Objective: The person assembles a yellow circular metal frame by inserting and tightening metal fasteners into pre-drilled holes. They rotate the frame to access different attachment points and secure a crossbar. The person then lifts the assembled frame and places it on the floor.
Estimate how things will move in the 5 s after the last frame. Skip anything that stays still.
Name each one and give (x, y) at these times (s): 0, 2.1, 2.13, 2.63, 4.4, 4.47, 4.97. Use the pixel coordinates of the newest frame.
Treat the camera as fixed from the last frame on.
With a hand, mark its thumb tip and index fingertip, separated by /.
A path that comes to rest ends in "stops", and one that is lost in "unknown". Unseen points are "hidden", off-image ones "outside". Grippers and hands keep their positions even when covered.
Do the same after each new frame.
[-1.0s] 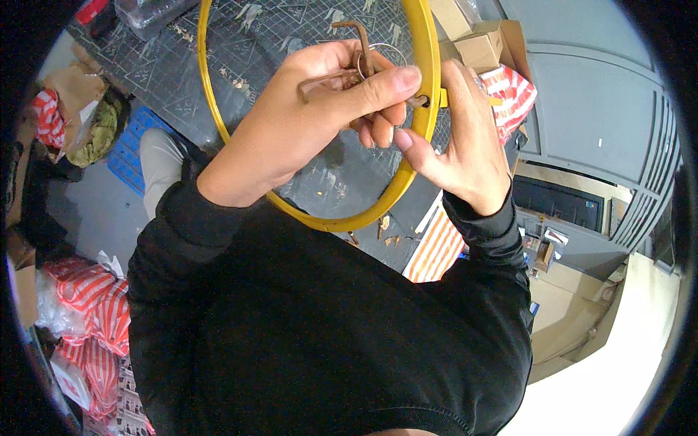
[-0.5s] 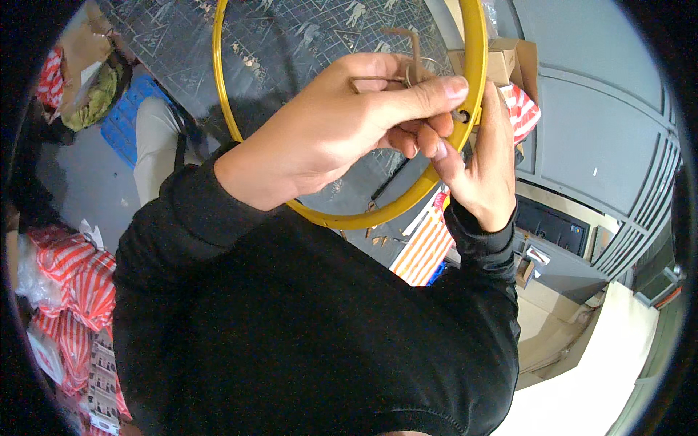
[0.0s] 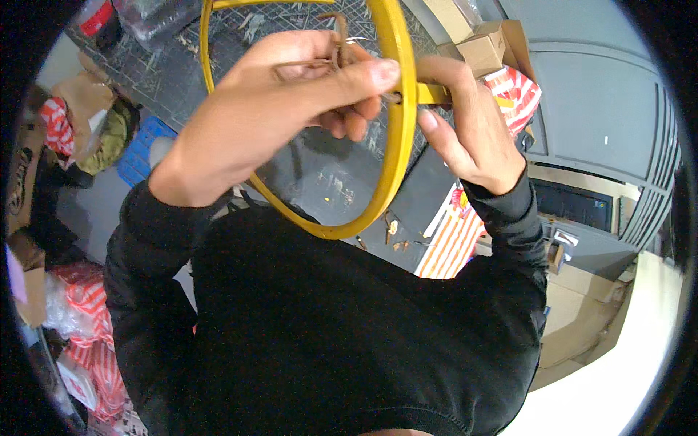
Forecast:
yellow circular metal frame: (310, 93) (270, 59) (267, 61) (267, 64) (297, 93) (294, 93) (302, 83)
yellow metal leg bar: (442, 95) (443, 66) (441, 62) (435, 70) (420, 113) (422, 112) (409, 108)
bunch of rusty hex keys on a ring: (336, 57) (262, 90) (260, 96) (237, 69) (274, 87) (267, 80) (277, 105)
left hand: (392, 71)/(378, 83) (291, 103)/(256, 78) (290, 107)/(259, 85) (279, 89)/(246, 72) (289, 95)/(294, 80) (288, 93)/(294, 78) (301, 87)/(325, 69)
right hand: (411, 123)/(414, 77) (325, 71)/(259, 9) (325, 68)/(260, 8) (323, 59)/outside (364, 68)/(353, 97) (364, 75)/(348, 96) (373, 108)/(348, 106)

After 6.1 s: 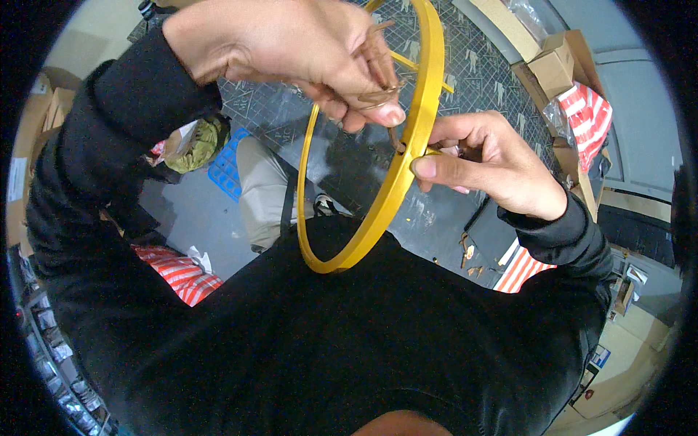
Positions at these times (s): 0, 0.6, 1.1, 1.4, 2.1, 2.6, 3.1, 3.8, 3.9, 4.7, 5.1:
yellow circular metal frame: (371, 131) (370, 134) (376, 130) (371, 134) (364, 121) (363, 113) (366, 114) (342, 110) (337, 110) (330, 112) (327, 111)
yellow metal leg bar: (447, 159) (449, 162) (448, 157) (445, 161) (465, 140) (480, 149) (489, 153) (492, 145) (490, 144) (506, 139) (502, 139)
bunch of rusty hex keys on a ring: (382, 93) (394, 91) (392, 77) (379, 83) (378, 49) (355, 53) (357, 66) (321, 84) (317, 86) (320, 67) (299, 85)
left hand: (406, 122)/(382, 117) (411, 111)/(375, 115) (396, 134)/(369, 110) (395, 139)/(383, 110) (413, 94)/(402, 59) (364, 111)/(361, 63) (353, 108)/(369, 65) (320, 81)/(350, 63) (316, 79)/(343, 55) (333, 68)/(340, 41) (275, 131)/(347, 64)
right hand: (422, 169)/(404, 164) (411, 177)/(395, 169) (411, 176)/(393, 159) (412, 178)/(397, 166) (415, 125)/(414, 141) (409, 119)/(419, 136) (405, 116)/(421, 144) (422, 114)/(412, 78) (417, 120)/(409, 82) (388, 102)/(379, 57) (382, 106)/(383, 70)

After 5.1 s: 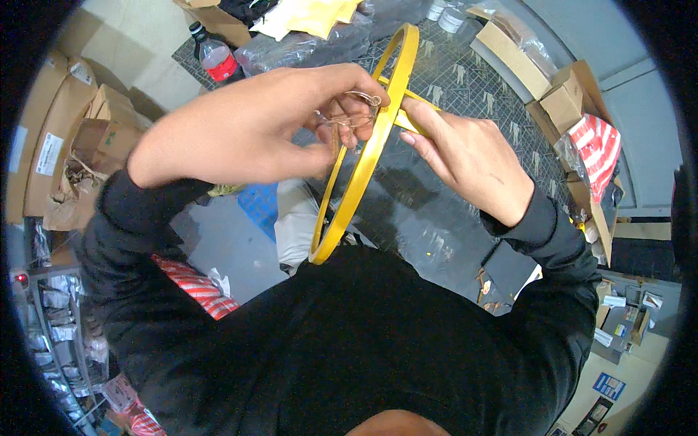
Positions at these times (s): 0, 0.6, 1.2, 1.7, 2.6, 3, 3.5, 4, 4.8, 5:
yellow circular metal frame: (366, 142) (343, 140) (385, 140) (406, 150) (396, 145) (427, 147) (431, 145) (439, 150) (449, 161) (455, 158)
yellow metal leg bar: (502, 163) (480, 171) (490, 174) (499, 179) (492, 190) (548, 164) (539, 171) (539, 188) (534, 211) (536, 212)
bunch of rusty hex keys on a ring: (351, 118) (297, 123) (354, 145) (384, 151) (385, 147) (419, 101) (432, 99) (437, 130) (430, 143) (441, 140)
left hand: (333, 149)/(385, 106) (329, 107)/(321, 135) (399, 117)/(391, 144) (434, 139)/(394, 154) (413, 123)/(409, 146) (455, 83)/(458, 109) (451, 110)/(442, 115) (464, 134)/(453, 135) (465, 100)/(461, 154) (483, 118)/(471, 146)
right hand: (409, 140)/(410, 111) (379, 145)/(371, 116) (414, 157)/(411, 127) (431, 157)/(429, 128) (480, 208)/(504, 197) (535, 171)/(562, 180) (528, 179)/(558, 191) (535, 196)/(555, 206) (526, 221)/(547, 228) (528, 219)/(546, 228)

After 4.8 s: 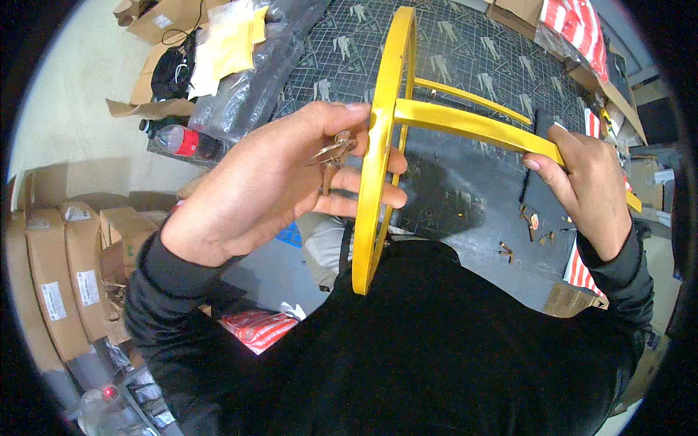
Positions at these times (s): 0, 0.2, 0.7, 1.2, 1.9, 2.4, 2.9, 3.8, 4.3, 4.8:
yellow circular metal frame: (385, 147) (390, 140) (405, 136) (407, 136) (404, 145) (400, 156) (405, 158) (476, 135) (432, 135) (422, 138)
yellow metal leg bar: (531, 143) (534, 142) (538, 142) (541, 136) (551, 154) (552, 165) (557, 167) (538, 147) (532, 141) (516, 141)
bunch of rusty hex keys on a ring: (335, 153) (345, 143) (369, 152) (391, 104) (364, 145) (354, 146) (292, 117) hidden hidden hidden
left hand: (336, 83)/(391, 134) (374, 86)/(398, 117) (413, 109)/(402, 125) (408, 116)/(382, 123) (394, 89)/(386, 133) (389, 96)/(362, 141) (313, 77)/(303, 118) (309, 107)/(324, 110) (223, 95)/(238, 98) (237, 106)/(251, 109)
right hand: (524, 162)/(557, 154) (526, 158)/(556, 154) (539, 156)/(561, 155) (539, 155)/(556, 125) (416, 143)/(407, 59) (406, 152)/(403, 70) (421, 141)/(409, 66) unknown

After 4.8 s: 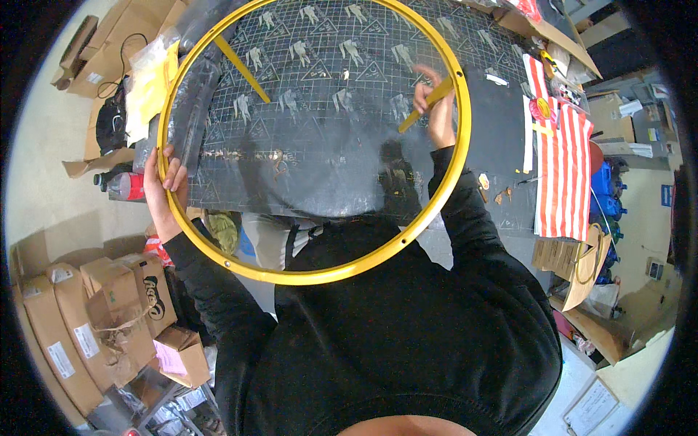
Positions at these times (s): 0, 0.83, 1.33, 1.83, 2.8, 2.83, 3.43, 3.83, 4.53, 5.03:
yellow circular metal frame: (313, 131) (316, 133) (331, 121) (328, 128) (312, 139) (313, 139) (318, 147) (302, 148) (250, 127) (236, 132)
yellow metal leg bar: (428, 104) (427, 111) (450, 85) (440, 92) (421, 107) (422, 110) (423, 135) (416, 139) (408, 95) (392, 99)
left hand: (152, 150)/(164, 150) (149, 158)/(162, 153) (150, 144)/(158, 141) (165, 155)/(173, 152) (153, 183)/(162, 174) (153, 184)/(162, 175) (153, 187)/(163, 179) (147, 179)/(157, 174) (201, 143)/(210, 142) (185, 146)/(194, 142)
right hand: (456, 74)/(413, 70) (440, 101)/(413, 99) (433, 100)/(435, 95) (422, 105)/(425, 99) (417, 121)/(421, 110) (416, 121)/(420, 110) (408, 134)/(421, 129) (411, 143)/(419, 133) (447, 127)/(464, 113) (438, 119)/(461, 104)

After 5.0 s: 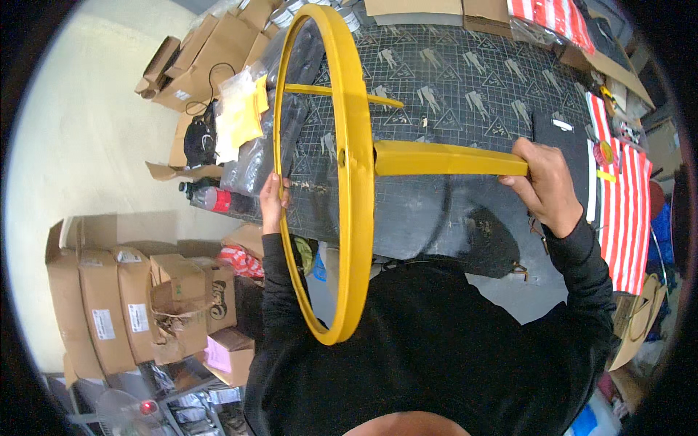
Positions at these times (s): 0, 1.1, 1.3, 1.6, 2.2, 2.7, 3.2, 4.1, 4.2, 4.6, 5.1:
yellow circular metal frame: (324, 174) (319, 201) (319, 204) (330, 190) (326, 192) (323, 206) (335, 181) (315, 190) (331, 190) (364, 178) (426, 140)
yellow metal leg bar: (458, 161) (437, 217) (437, 239) (446, 174) (440, 163) (442, 224) (459, 152) (451, 185) (460, 177) (490, 169) (545, 61)
left hand: (274, 176)/(283, 172) (251, 195)/(257, 187) (252, 197)/(258, 188) (259, 198)/(265, 189) (259, 202)/(264, 195) (242, 200)/(247, 190) (238, 194)/(244, 186) (229, 201)/(238, 198) (234, 200)/(243, 200) (229, 195)/(237, 192) (343, 169)/(349, 168)
right hand: (496, 181)/(518, 165) (465, 220)/(482, 221) (463, 226)/(483, 230) (447, 201)/(470, 175) (453, 187)/(474, 178) (469, 223)/(492, 233) (453, 176)/(472, 159) (459, 214)/(469, 168) (456, 194)/(473, 161) (500, 161)/(479, 169) (528, 83)/(528, 46)

